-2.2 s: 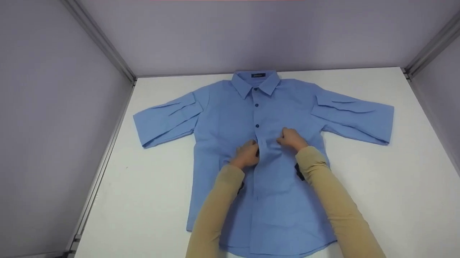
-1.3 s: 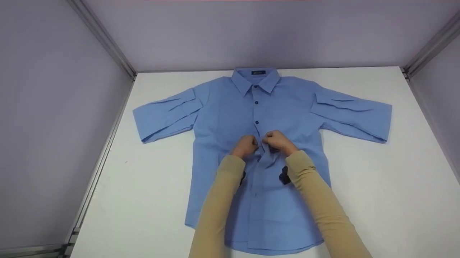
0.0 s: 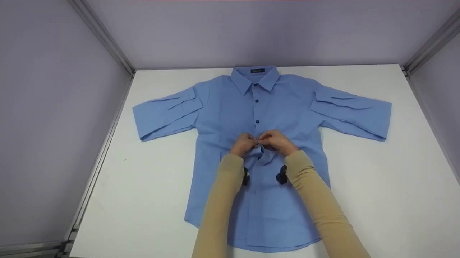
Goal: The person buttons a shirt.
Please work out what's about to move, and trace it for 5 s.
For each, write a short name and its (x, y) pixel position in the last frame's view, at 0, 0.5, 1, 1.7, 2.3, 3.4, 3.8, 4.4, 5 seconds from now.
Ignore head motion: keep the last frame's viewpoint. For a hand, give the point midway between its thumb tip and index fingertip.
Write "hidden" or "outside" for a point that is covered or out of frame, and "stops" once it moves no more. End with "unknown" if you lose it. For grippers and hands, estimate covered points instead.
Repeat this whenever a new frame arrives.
left hand: (253, 144) (254, 143) (249, 144) (251, 144) (220, 148) (232, 157) (256, 161) (256, 160) (253, 168)
right hand: (258, 140) (258, 142) (261, 142) (260, 141) (289, 140) (277, 149) (263, 161) (267, 165) (263, 165)

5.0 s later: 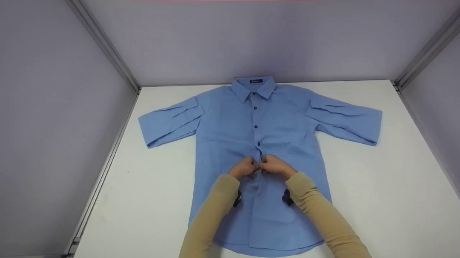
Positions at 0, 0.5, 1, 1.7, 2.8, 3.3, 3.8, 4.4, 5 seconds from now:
left hand: (252, 168) (252, 168) (251, 169) (254, 167) (253, 167) (253, 166) (254, 185) (258, 193) (254, 197)
right hand: (261, 165) (260, 166) (260, 170) (259, 169) (261, 169) (259, 169) (262, 184) (261, 148) (255, 148)

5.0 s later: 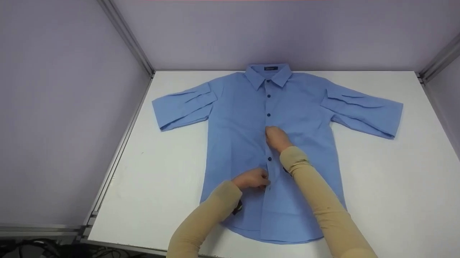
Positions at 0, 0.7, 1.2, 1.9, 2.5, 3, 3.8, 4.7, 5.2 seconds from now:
left hand: (264, 183) (267, 186) (270, 184) (268, 187) (266, 185) (268, 184) (265, 182) (258, 190) (221, 178)
right hand: (267, 136) (275, 162) (285, 183) (276, 181) (272, 184) (270, 185) (273, 185) (282, 181) (325, 171)

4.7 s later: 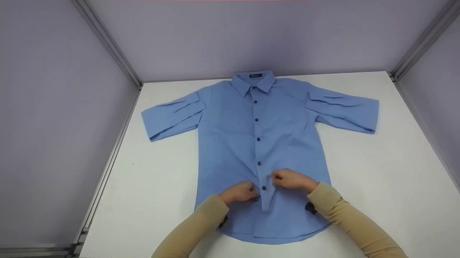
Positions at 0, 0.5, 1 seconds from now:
left hand: (252, 192) (214, 184) (202, 176)
right hand: (274, 181) (315, 169) (322, 156)

